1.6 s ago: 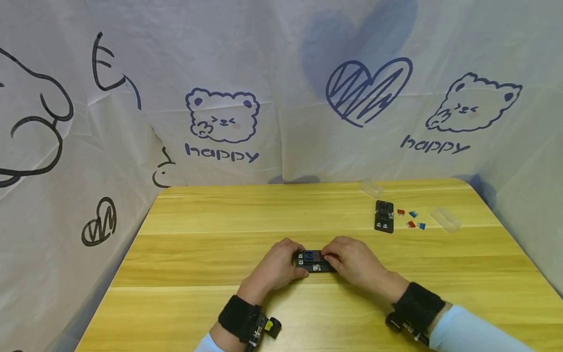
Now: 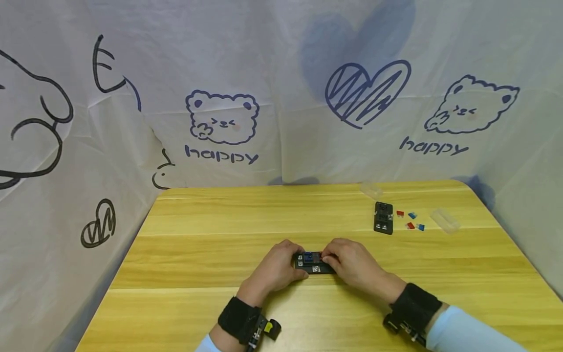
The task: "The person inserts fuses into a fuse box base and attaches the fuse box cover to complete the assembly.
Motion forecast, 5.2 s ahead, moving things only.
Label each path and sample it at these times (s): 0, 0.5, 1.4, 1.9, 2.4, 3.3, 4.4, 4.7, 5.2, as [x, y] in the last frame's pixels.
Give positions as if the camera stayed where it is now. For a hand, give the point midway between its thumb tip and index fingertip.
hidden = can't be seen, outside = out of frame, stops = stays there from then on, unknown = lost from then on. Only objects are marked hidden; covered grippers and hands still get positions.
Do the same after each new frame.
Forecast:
right hand: [318, 254] [318, 254] [318, 254] [319, 254] [324, 243] [360, 189] [367, 191] [369, 194] [360, 190]

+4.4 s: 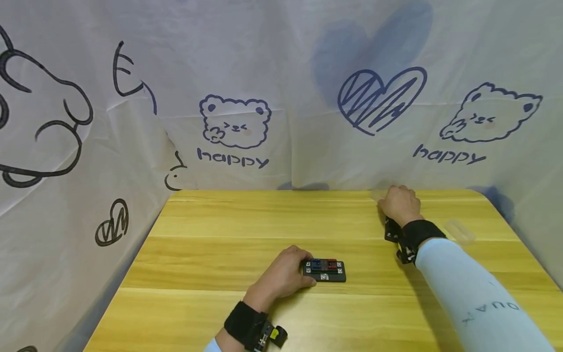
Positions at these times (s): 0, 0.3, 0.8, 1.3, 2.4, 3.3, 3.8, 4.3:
clear plastic fuse box cover: [381, 198] [381, 197] [374, 195] [347, 213] [325, 255] [324, 262] stops
right hand: [378, 198] [380, 200] [371, 197] [345, 213] [326, 251] [325, 257] stops

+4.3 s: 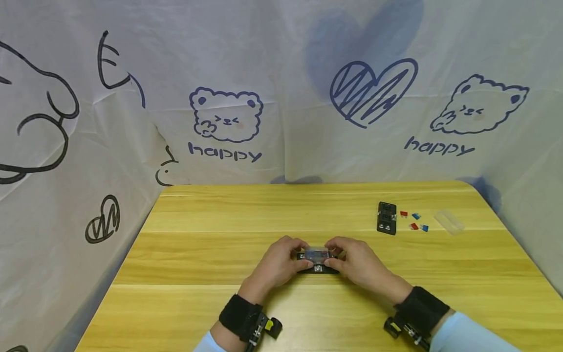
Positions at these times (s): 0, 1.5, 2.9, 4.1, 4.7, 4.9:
black fuse box base: [318, 263] [295, 254] [272, 241] stops
clear plastic fuse box cover: [317, 254] [295, 247] [271, 233] stops
left hand: [307, 251] [284, 249] [258, 234] [297, 281] stops
right hand: [321, 251] [329, 253] [336, 251] [383, 201] [383, 207] [382, 209]

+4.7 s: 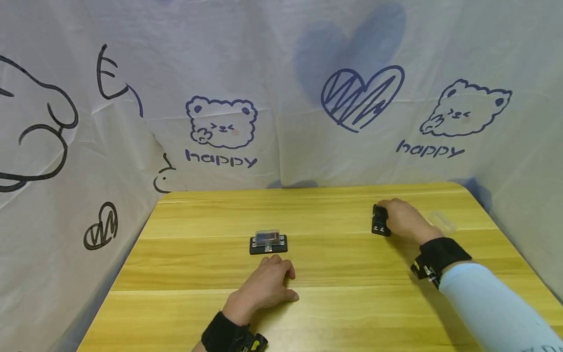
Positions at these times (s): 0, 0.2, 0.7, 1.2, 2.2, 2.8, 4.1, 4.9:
black fuse box base: [381, 220] [380, 222] [364, 230] [360, 232] [332, 264] [327, 273] stops
left hand: [293, 283] [293, 283] [293, 283] [293, 283] [299, 276] [311, 269] stops
right hand: [377, 209] [376, 211] [363, 221] [355, 227] [328, 260] [325, 268] [357, 246] [412, 222]

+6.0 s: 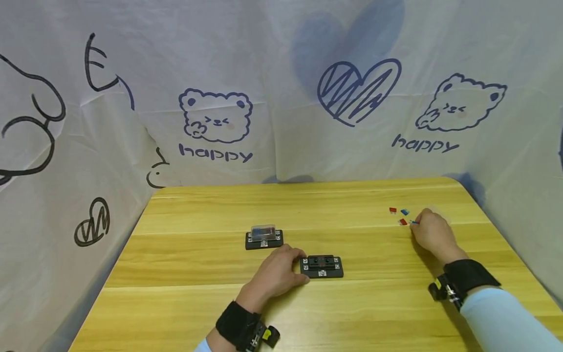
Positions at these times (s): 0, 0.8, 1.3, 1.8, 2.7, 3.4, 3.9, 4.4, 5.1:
blue blade fuse: [414, 223] [397, 214] [339, 238] [320, 247] [313, 257] stops
right hand: [406, 221] [385, 213] [335, 235] [316, 243] [310, 251] stops

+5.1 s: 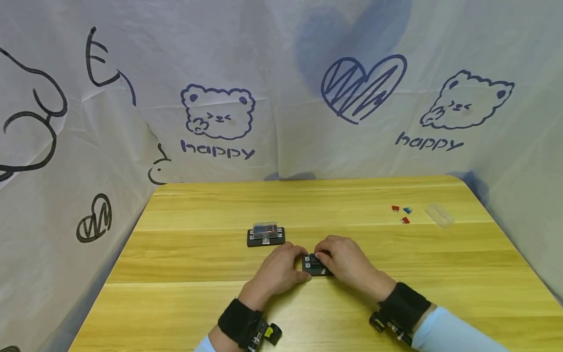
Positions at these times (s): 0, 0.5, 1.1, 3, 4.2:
blue blade fuse: [407, 210] [407, 210] [407, 210] hidden [326, 243]
right hand: [312, 250] [313, 250] [354, 227] [398, 212] [321, 241]

